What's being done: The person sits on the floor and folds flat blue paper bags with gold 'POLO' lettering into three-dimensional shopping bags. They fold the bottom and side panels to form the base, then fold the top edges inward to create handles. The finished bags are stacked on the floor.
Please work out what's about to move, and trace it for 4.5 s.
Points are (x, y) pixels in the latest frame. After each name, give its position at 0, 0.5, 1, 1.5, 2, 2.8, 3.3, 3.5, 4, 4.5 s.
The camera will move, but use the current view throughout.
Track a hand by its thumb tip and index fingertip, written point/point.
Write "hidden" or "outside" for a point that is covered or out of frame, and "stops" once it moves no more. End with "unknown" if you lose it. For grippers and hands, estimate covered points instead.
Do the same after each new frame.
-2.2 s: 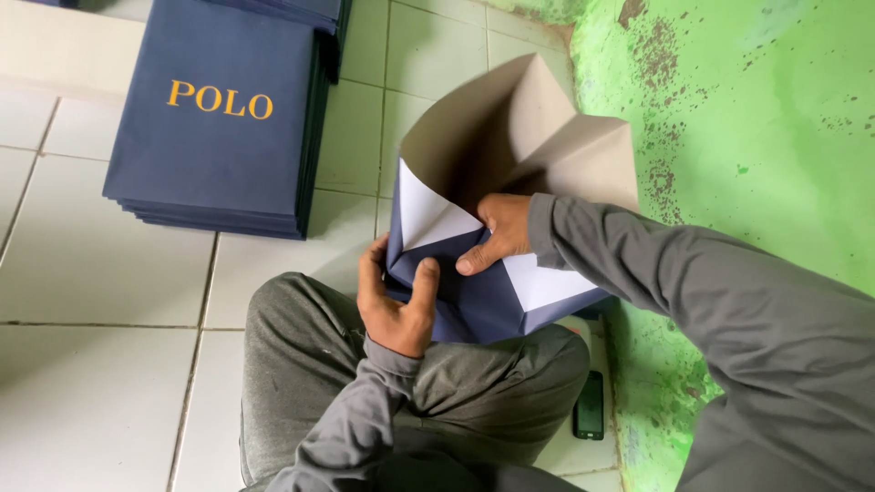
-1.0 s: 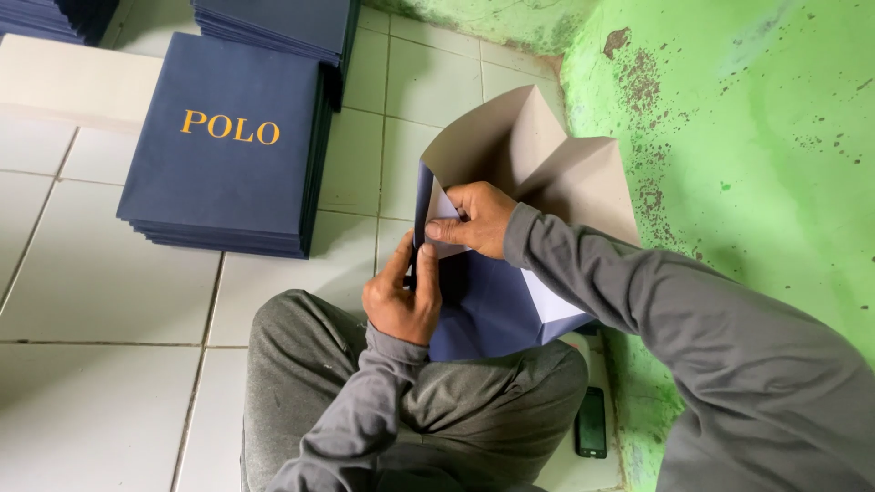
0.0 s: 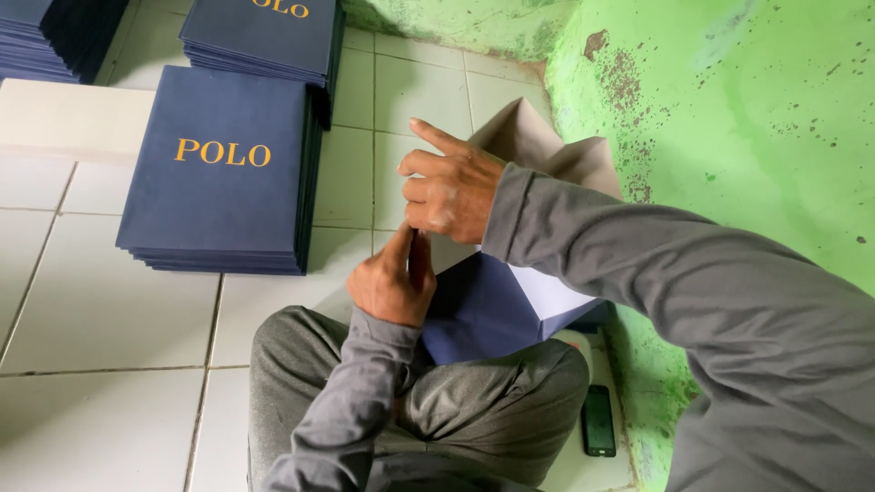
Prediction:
navy blue POLO paper bag: (503, 267) (491, 254) (477, 215) (481, 201) (482, 202) (486, 203) (489, 200) (484, 202) (488, 197) (492, 196)
left hand: (416, 235)/(417, 220) (400, 258)/(395, 245) (375, 232)/(357, 197) (498, 294)/(488, 265) (501, 294)/(487, 266) (500, 292)/(494, 270) (497, 289)/(496, 274) (495, 288)/(489, 276) (498, 278)/(495, 274) (500, 272)/(499, 270)
right hand: (412, 205)/(427, 211) (438, 167)/(422, 168) (524, 267)/(527, 240) (544, 251)/(519, 224) (546, 241)/(517, 231) (537, 243)/(502, 215) (540, 235)/(511, 220) (556, 246)/(530, 224) (552, 250)/(544, 233) (553, 244)/(547, 233)

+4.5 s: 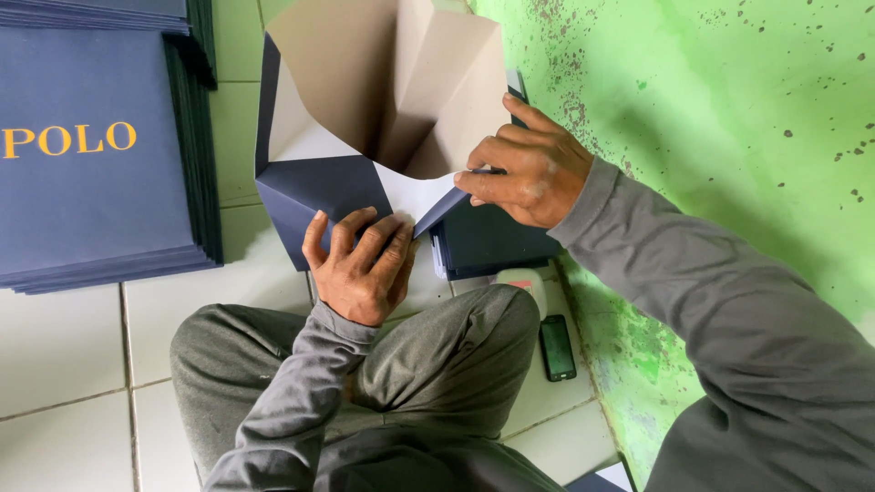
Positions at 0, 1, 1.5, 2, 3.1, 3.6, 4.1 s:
navy blue POLO paper bag: (386, 148) (392, 135) (391, 129) (392, 133) (377, 191) (360, 185) (357, 185)
left hand: (410, 236)/(410, 234) (403, 242)/(408, 234) (394, 239)/(394, 239) (324, 240)/(338, 246) (340, 256)/(338, 234) (280, 247)/(285, 227) (305, 269)/(325, 255)
right hand: (468, 193)/(459, 182) (427, 215)/(442, 213) (443, 203)/(456, 198) (474, 186)/(480, 171) (454, 236)/(449, 207) (448, 245)/(411, 218) (429, 243)/(404, 220)

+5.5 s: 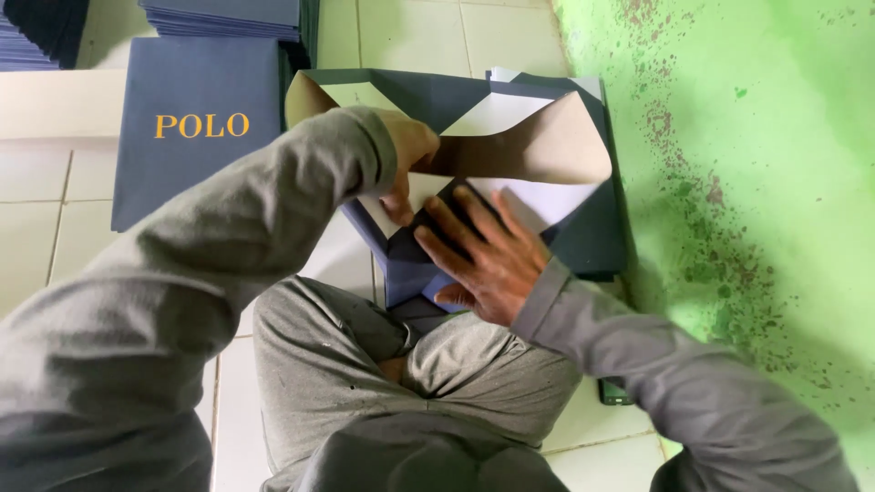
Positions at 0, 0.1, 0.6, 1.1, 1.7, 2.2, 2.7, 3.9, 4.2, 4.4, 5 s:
navy blue POLO paper bag: (458, 178) (457, 177) (461, 163) (460, 162) (457, 157) (461, 155) (462, 151) (439, 117) (438, 112) (444, 112) (436, 106)
left hand: (400, 219)/(417, 172) (433, 166)/(449, 121) (425, 278)/(375, 239) (404, 269)/(375, 233) (401, 226)/(364, 197) (401, 214)/(376, 189) (377, 209)/(365, 184) (468, 220)/(462, 199) (474, 216)/(463, 196) (472, 213)/(464, 197) (482, 204)/(479, 193)
right hand: (431, 298)/(418, 230) (430, 296)/(425, 231) (428, 286)/(413, 227) (418, 279)/(401, 226) (414, 284)/(406, 212) (420, 279)/(410, 211) (528, 192)/(539, 140) (532, 169)/(510, 158) (544, 190)/(526, 173) (539, 188)/(525, 171) (514, 181)/(510, 169)

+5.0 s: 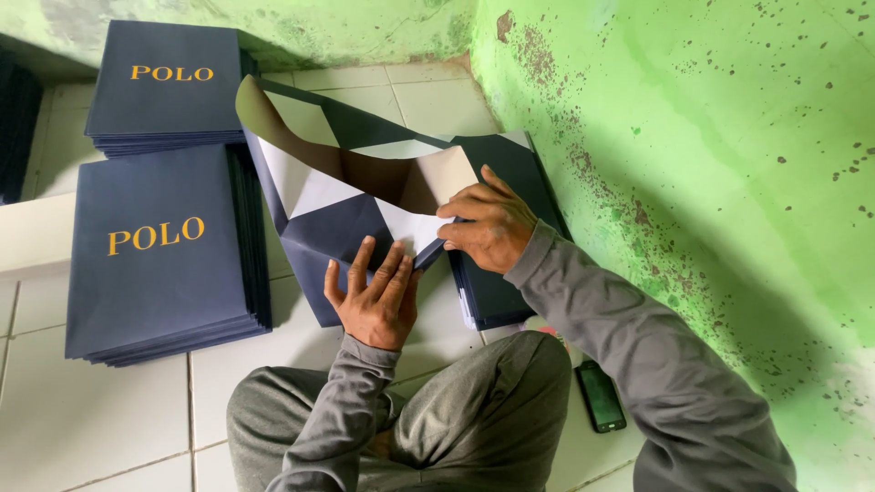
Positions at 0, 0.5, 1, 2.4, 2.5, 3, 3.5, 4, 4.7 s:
navy blue POLO paper bag: (358, 191) (368, 203) (400, 217) (402, 273) (400, 276) (400, 276) (395, 284) (371, 251) (368, 248)
left hand: (416, 270)/(411, 261) (324, 240)/(250, 238) (355, 269)/(310, 247) (318, 262)/(316, 260) (314, 265)/(311, 259) (300, 266)/(299, 260) (296, 265)/(292, 246) (281, 290)/(281, 272) (276, 288)/(276, 271)
right hand: (444, 243)/(439, 233) (461, 241)/(461, 242) (340, 233)/(351, 211) (314, 242)/(314, 237) (321, 241)/(322, 236) (300, 205)/(298, 207) (296, 225)/(299, 223) (407, 276)/(401, 249) (487, 257)/(466, 248)

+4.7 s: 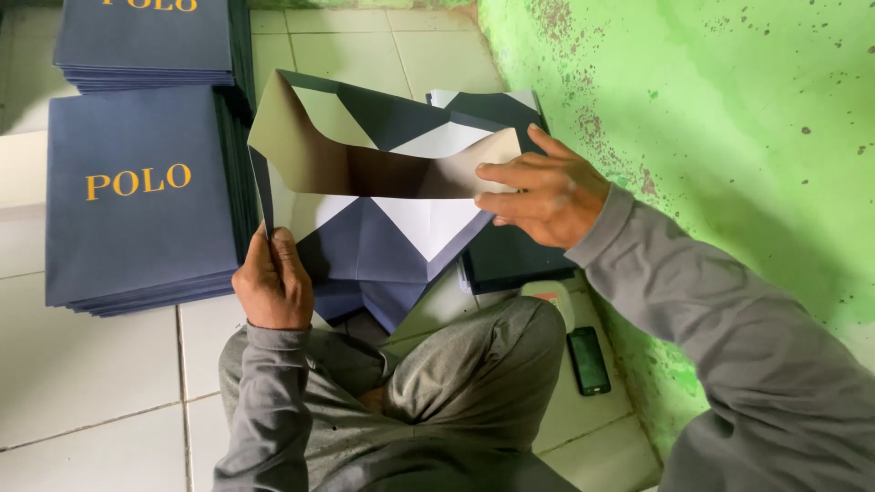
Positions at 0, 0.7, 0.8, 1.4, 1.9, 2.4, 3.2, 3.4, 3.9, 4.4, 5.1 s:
navy blue POLO paper bag: (376, 198) (383, 199) (381, 200) (382, 193) (378, 167) (376, 155) (375, 157) (374, 221) (358, 246) (359, 243) (353, 226)
left hand: (277, 236)/(278, 218) (284, 235)/(287, 223) (281, 234)/(286, 222) (328, 266)/(314, 231) (350, 253)/(340, 250) (350, 229)/(328, 235) (361, 231)/(312, 233) (362, 222)/(283, 209) (357, 236)/(284, 218) (344, 241)/(305, 223) (363, 264)/(348, 210)
right hand: (500, 214)/(479, 203) (449, 259)/(454, 246) (442, 264)/(449, 246) (404, 263)/(407, 245) (382, 237)/(389, 228) (383, 222)/(389, 219) (372, 185)/(382, 196) (363, 155)/(376, 167) (353, 166)/(364, 183) (350, 225)/(360, 227) (368, 199)/(387, 226)

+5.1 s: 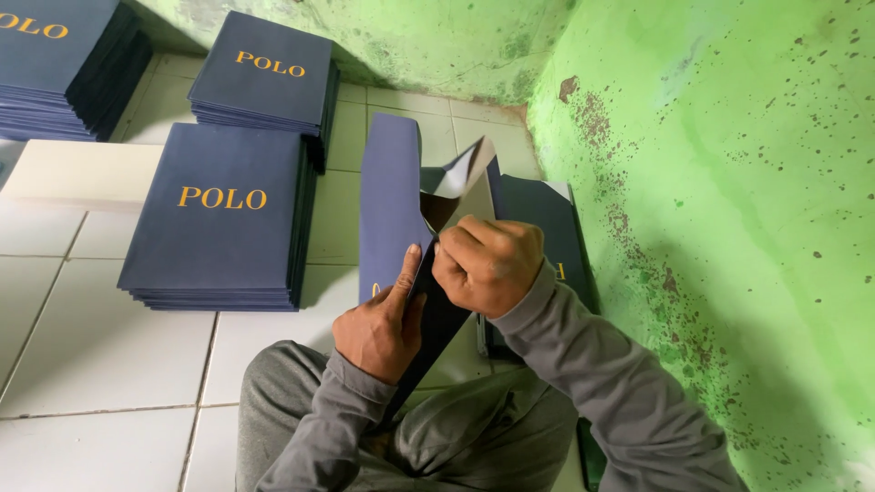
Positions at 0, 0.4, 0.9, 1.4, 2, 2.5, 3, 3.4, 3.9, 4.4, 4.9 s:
navy blue POLO paper bag: (424, 260) (426, 287) (417, 298) (420, 292) (428, 320) (463, 324) (472, 319) (485, 350) (476, 344) (473, 274) (426, 258)
left hand: (418, 297)/(419, 248) (402, 294)/(390, 237) (394, 280)/(372, 251) (393, 281)/(391, 266) (409, 304)/(421, 266) (448, 318)/(446, 303) (456, 303)/(462, 299) (453, 301)/(453, 294) (443, 289)/(445, 279) (386, 209)/(383, 206) (302, 210)/(335, 240)
right hand: (448, 237)/(458, 262) (457, 215)/(446, 218) (438, 248)/(437, 250) (500, 275)/(445, 241) (466, 247)/(457, 251) (456, 295)/(469, 279) (461, 294)/(473, 284) (477, 292)/(465, 262) (483, 285)/(474, 254) (504, 240)/(503, 134) (478, 290)/(486, 252)

